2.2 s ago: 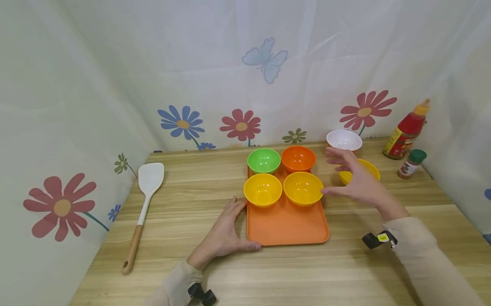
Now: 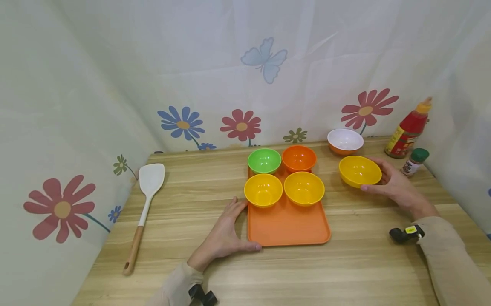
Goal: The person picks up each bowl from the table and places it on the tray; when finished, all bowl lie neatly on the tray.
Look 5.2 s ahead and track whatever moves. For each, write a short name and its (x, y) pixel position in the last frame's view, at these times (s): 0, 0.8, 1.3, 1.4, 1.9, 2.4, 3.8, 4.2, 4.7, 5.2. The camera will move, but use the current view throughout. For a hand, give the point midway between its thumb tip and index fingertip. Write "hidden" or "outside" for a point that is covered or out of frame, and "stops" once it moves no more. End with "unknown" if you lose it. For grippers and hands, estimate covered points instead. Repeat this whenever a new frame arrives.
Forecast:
yellow plastic bowl: (360, 172) (343, 162) (320, 169) (314, 173) (284, 195) (268, 218) (265, 225) stops
right hand: (356, 169) (340, 163) (317, 171) (312, 174) (283, 195) (267, 215) (268, 218) (277, 204) (308, 156) (330, 134)

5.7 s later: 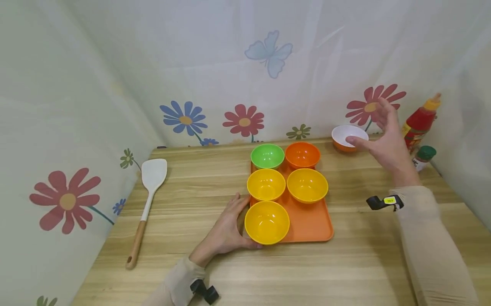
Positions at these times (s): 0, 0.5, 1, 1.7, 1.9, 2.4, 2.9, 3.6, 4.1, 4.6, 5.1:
orange bowl with white inside: (350, 139) (350, 139) (350, 139) (350, 137) (350, 138) (350, 139) (350, 132) (348, 123) (346, 149) (334, 190) (320, 217)
right hand: (356, 117) (361, 116) (355, 130) (345, 138) (346, 139) (345, 139) (346, 132) (345, 125) (343, 150) (331, 190) (319, 214)

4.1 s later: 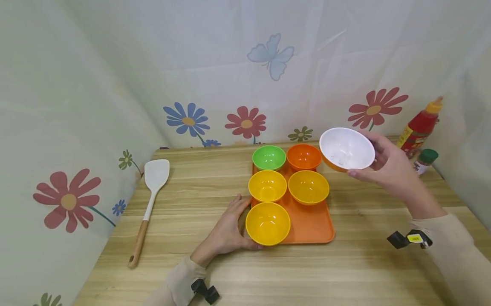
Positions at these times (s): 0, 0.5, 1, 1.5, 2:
orange bowl with white inside: (347, 150) (334, 190) (321, 217) (317, 224) (317, 222)
right hand: (344, 152) (332, 191) (320, 216) (315, 223) (316, 220)

